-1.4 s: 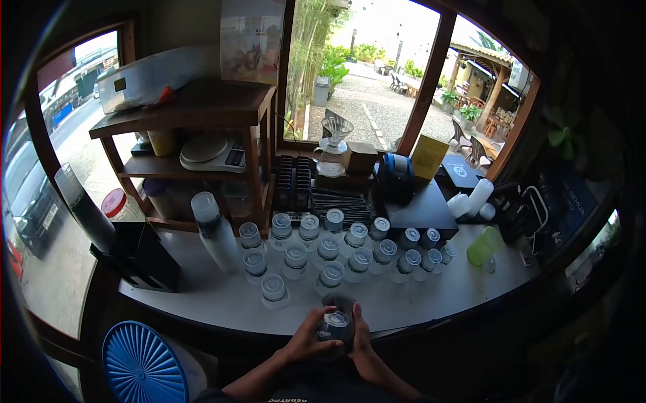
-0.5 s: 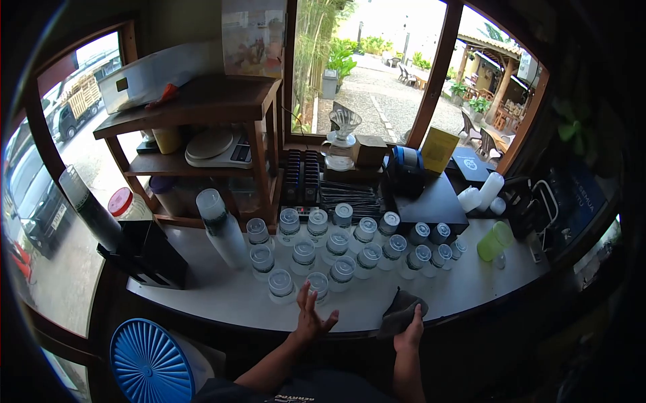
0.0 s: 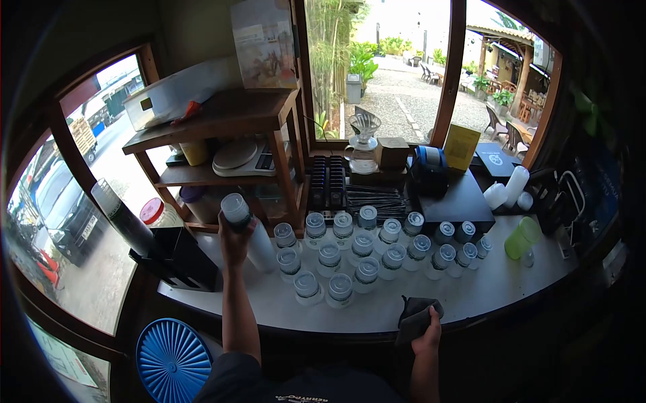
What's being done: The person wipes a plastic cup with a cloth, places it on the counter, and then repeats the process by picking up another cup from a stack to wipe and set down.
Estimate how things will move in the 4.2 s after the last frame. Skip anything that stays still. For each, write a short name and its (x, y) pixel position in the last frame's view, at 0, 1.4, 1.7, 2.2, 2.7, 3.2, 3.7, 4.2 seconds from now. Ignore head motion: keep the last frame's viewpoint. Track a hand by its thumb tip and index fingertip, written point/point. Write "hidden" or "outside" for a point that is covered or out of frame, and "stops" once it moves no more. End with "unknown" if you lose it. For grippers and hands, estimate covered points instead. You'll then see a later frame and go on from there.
dark gray cloth: (417, 318) (454, 279) (484, 268) (487, 270) (486, 279) (481, 279) (488, 282) (495, 287)
clear plastic cup: (237, 213) (431, 286) (470, 292) (475, 303) (473, 289) (470, 291) (478, 295) (485, 290)
left hand: (255, 223)/(233, 205) (441, 297)/(429, 272) (474, 305)/(464, 286) (479, 307)/(467, 289) (487, 296)/(467, 277) (486, 294)/(464, 278) (493, 299)/(469, 280) (502, 292)/(482, 274)
right hand: (434, 307)/(426, 305) (449, 302)/(448, 284) (491, 279)/(479, 272) (498, 278)/(478, 280) (486, 296)/(475, 284) (488, 292)/(468, 293) (497, 295)/(475, 290) (500, 299)/(484, 288)

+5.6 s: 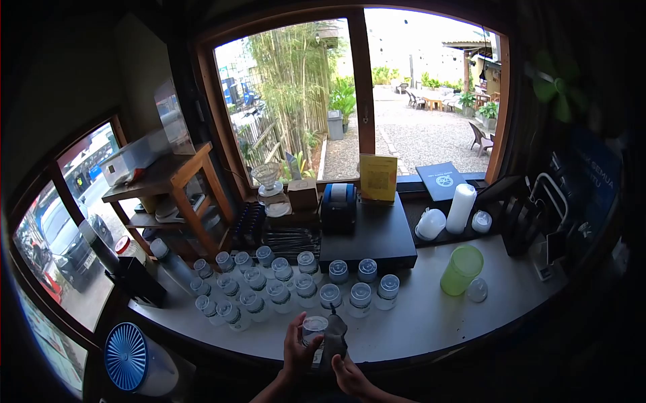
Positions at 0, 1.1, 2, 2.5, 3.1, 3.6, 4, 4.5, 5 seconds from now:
dark gray cloth: (335, 338) (345, 327) (333, 340) (363, 343) (336, 330) (326, 329) (309, 312) (339, 325) (346, 335)
clear plastic cup: (314, 334) (342, 351) (297, 328) (270, 321) stops
clear plastic cup: (161, 250) (161, 250) (161, 250) (161, 250) (161, 250) (135, 231) (256, 290) (319, 348) (328, 306)
left hand: (322, 336)/(307, 317) (345, 360)/(336, 332) (306, 329)/(286, 313) (280, 323)/(256, 309) (173, 265)/(153, 261) (142, 238)/(128, 232) (255, 307)/(245, 274) (318, 351)/(332, 334) (327, 326)/(314, 302)
right hand: (338, 352)/(335, 338) (360, 324)/(344, 329) (344, 342)/(337, 349) (377, 330)/(366, 329) (355, 319)/(345, 317) (345, 321)/(339, 317) (309, 336)/(317, 319) (336, 325)/(339, 330) (355, 341)/(349, 328)

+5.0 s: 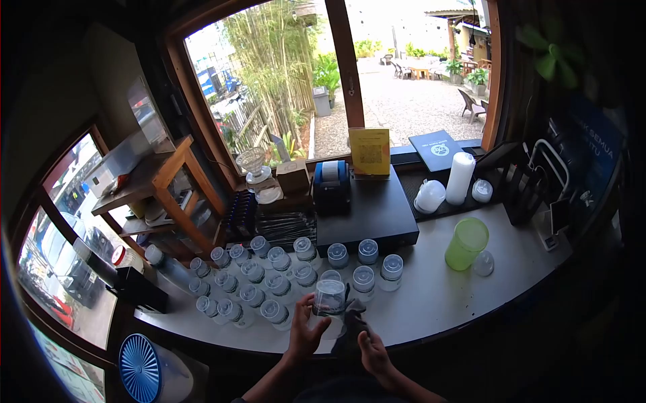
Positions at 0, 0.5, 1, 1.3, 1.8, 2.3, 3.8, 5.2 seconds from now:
dark gray cloth: (351, 326) (365, 314) (370, 310) (379, 308) (377, 305) (369, 313) (401, 306) (431, 270)
clear plastic cup: (329, 297) (354, 320) (355, 323) (369, 329) (369, 349) (362, 356) (379, 314) (418, 289)
left hand: (331, 319)/(314, 294) (351, 336)/(338, 311) (352, 338)/(342, 315) (363, 342)/(359, 319) (355, 356)/(353, 333) (352, 366)/(350, 336) (381, 333)/(363, 307) (419, 298)/(400, 281)
right hand: (361, 332)/(354, 318) (373, 321)/(368, 300) (373, 327)/(369, 306) (394, 312)/(391, 290) (397, 314)/(384, 301) (381, 331)/(377, 307) (398, 342)/(394, 315) (430, 299)/(422, 280)

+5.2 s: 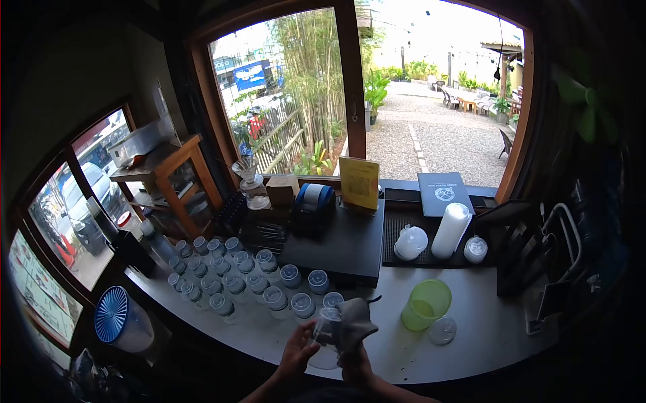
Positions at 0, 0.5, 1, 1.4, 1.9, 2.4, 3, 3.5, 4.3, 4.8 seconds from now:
dark gray cloth: (354, 323) (342, 332) (353, 328) (355, 325) (352, 330) (344, 337) (331, 347) (315, 331) (289, 330) (291, 328)
clear plastic cup: (327, 335) (330, 364) (335, 341) (339, 356) (331, 352) (320, 346) (308, 340) (308, 349) (250, 312) (250, 312)
left hand: (317, 344)/(317, 321) (328, 362)/(335, 345) (331, 362)/(318, 334) (328, 364)/(325, 342) (318, 356)/(324, 339) (331, 358)/(309, 327) (307, 350)/(296, 327) (312, 359)/(299, 334) (239, 326)/(217, 302) (154, 235)/(136, 232)
right hand: (340, 350)/(342, 329) (350, 353)/(341, 341) (363, 331)/(346, 329) (358, 345)/(345, 330) (343, 352)/(346, 332) (336, 358)/(331, 340) (324, 365)/(321, 347) (325, 351)/(315, 351) (349, 341)/(354, 338) (318, 352)/(329, 343)

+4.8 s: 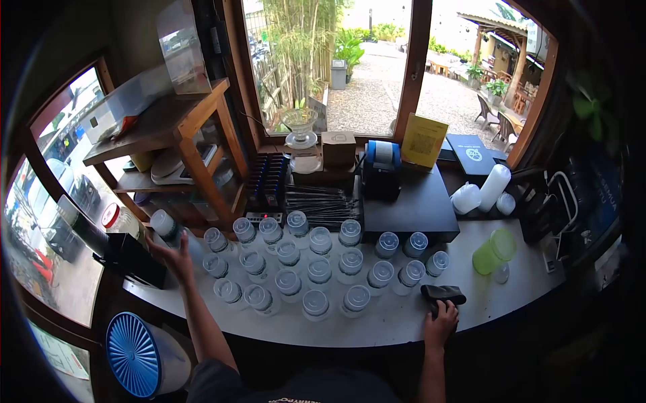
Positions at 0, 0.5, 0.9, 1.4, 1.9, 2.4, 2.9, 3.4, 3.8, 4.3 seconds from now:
dark gray cloth: (443, 296) (444, 302) (450, 314) (458, 301) (483, 296) (497, 289) (493, 289) (488, 282) (519, 284) (481, 307)
clear plastic cup: (165, 225) (159, 222) (141, 215) (192, 300) (453, 315) (456, 306) (447, 305) (441, 301) (477, 304) (455, 326)
left hand: (180, 232)/(148, 234) (172, 225)/(150, 220) (158, 214)/(129, 214) (219, 307)/(181, 297) (456, 331)/(451, 308) (457, 311)/(453, 299) (447, 311)/(443, 297) (447, 313)/(433, 293) (475, 319)/(462, 299) (457, 336)/(449, 315)
right hand: (431, 314)/(441, 302) (441, 325)/(451, 318) (472, 315)/(475, 304) (475, 302)/(484, 284) (495, 290)/(500, 278) (491, 293)/(494, 287) (461, 316)/(465, 300) (461, 298)/(466, 284) (495, 296)/(487, 282) (458, 300)/(446, 306)

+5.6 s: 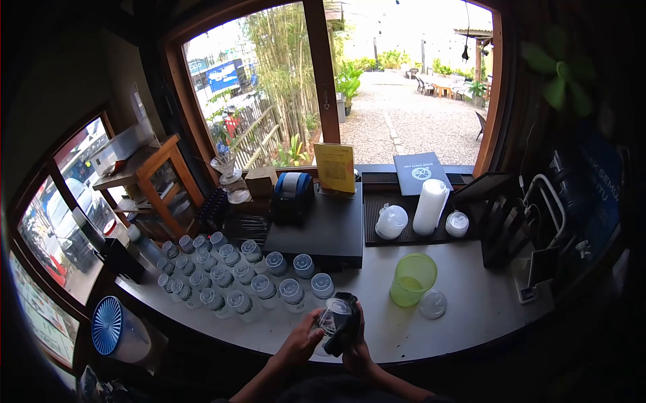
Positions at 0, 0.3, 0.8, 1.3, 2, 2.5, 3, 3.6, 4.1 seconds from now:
dark gray cloth: (344, 322) (344, 307) (345, 318) (335, 324) (322, 332) (309, 337) (315, 330) (298, 344) (314, 320)
clear plastic cup: (332, 321) (333, 340) (331, 335) (325, 345) (310, 346) (297, 342) (305, 349) (286, 334) (312, 356)
left hand: (329, 335)/(321, 312) (335, 356)/(330, 329) (336, 350)/(325, 321) (332, 355)/(322, 328) (319, 353)/(298, 322) (309, 352)/(290, 321) (317, 358)/(300, 326) (293, 337)/(277, 316) (325, 363)/(315, 338)
right hand: (340, 336)/(359, 307) (359, 311)/(341, 309) (347, 326)/(343, 314) (346, 329)/(333, 328) (323, 343)/(324, 334) (318, 344)/(307, 340) (323, 345)/(321, 333) (309, 351)/(306, 335) (337, 306)/(310, 313)

